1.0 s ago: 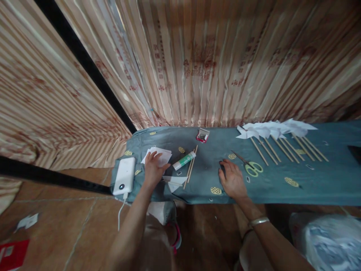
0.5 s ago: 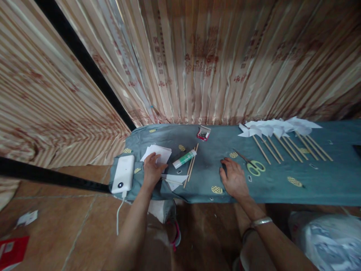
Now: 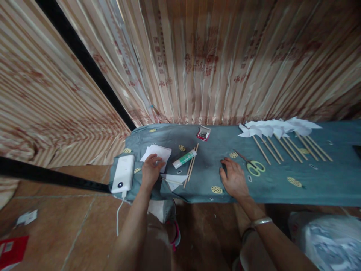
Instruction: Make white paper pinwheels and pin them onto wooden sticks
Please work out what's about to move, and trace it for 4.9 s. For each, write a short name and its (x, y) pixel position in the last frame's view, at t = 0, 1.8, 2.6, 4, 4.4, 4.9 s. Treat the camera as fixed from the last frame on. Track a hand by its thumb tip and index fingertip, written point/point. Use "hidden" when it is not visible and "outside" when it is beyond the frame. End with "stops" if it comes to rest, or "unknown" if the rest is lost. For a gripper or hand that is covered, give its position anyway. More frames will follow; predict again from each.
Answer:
white square paper sheet: (156, 156) (234, 174) (239, 176) (230, 175) (233, 177) (235, 178)
left hand: (163, 162)/(162, 160) (223, 167)/(215, 166) (229, 174)/(219, 165) (229, 180)/(222, 172) (231, 181)/(225, 173) (228, 180)/(226, 172)

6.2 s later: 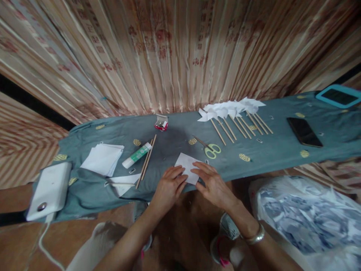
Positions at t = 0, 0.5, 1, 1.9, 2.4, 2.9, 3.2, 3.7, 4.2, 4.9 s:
white square paper sheet: (188, 169) (188, 162) (187, 161) (184, 162) (184, 161) (183, 161) (184, 160) (183, 160) (185, 160) (185, 163)
left hand: (186, 182)/(189, 178) (183, 174)/(188, 171) (182, 169)/(183, 164) (176, 173)/(182, 168) (181, 178)/(187, 168) (184, 181)/(189, 169) (184, 181)/(188, 168) (188, 184)/(187, 167) (188, 184)/(187, 168) (177, 188)/(177, 172)
right hand: (198, 180)/(189, 172) (196, 170)/(192, 170) (195, 165)/(192, 160) (190, 161)/(188, 155) (190, 159)/(188, 154) (190, 158)/(188, 153) (189, 158)/(187, 152) (188, 158)/(186, 153) (188, 163)/(189, 151) (202, 162)/(203, 150)

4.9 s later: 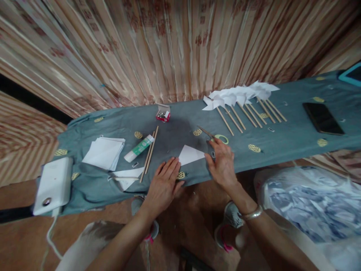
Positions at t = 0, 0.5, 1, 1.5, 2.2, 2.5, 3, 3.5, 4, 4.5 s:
white square paper sheet: (190, 155) (189, 155) (191, 148) (185, 152) (193, 163) (189, 161) (189, 160) stops
left hand: (182, 181)/(182, 164) (175, 185)/(176, 170) (175, 182)/(176, 167) (185, 171)/(194, 160) (189, 174)/(192, 171) (184, 170)/(185, 167) (179, 167)/(181, 157) (193, 183)/(197, 168) stops
right hand: (208, 153)/(209, 141) (215, 151)/(209, 142) (202, 152)/(202, 152) (193, 167)/(186, 164) (205, 169)/(196, 167) (200, 164)/(197, 168) (200, 158)/(199, 161) stops

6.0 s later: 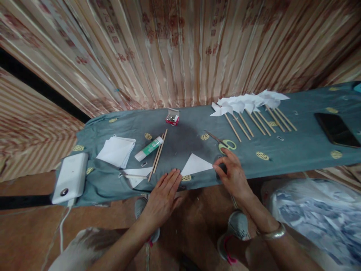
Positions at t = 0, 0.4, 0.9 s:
left hand: (180, 194)/(183, 176) (180, 194)/(182, 178) (189, 183)/(189, 168)
right hand: (214, 164)/(215, 166) (217, 164)/(213, 160) (203, 173)/(195, 167)

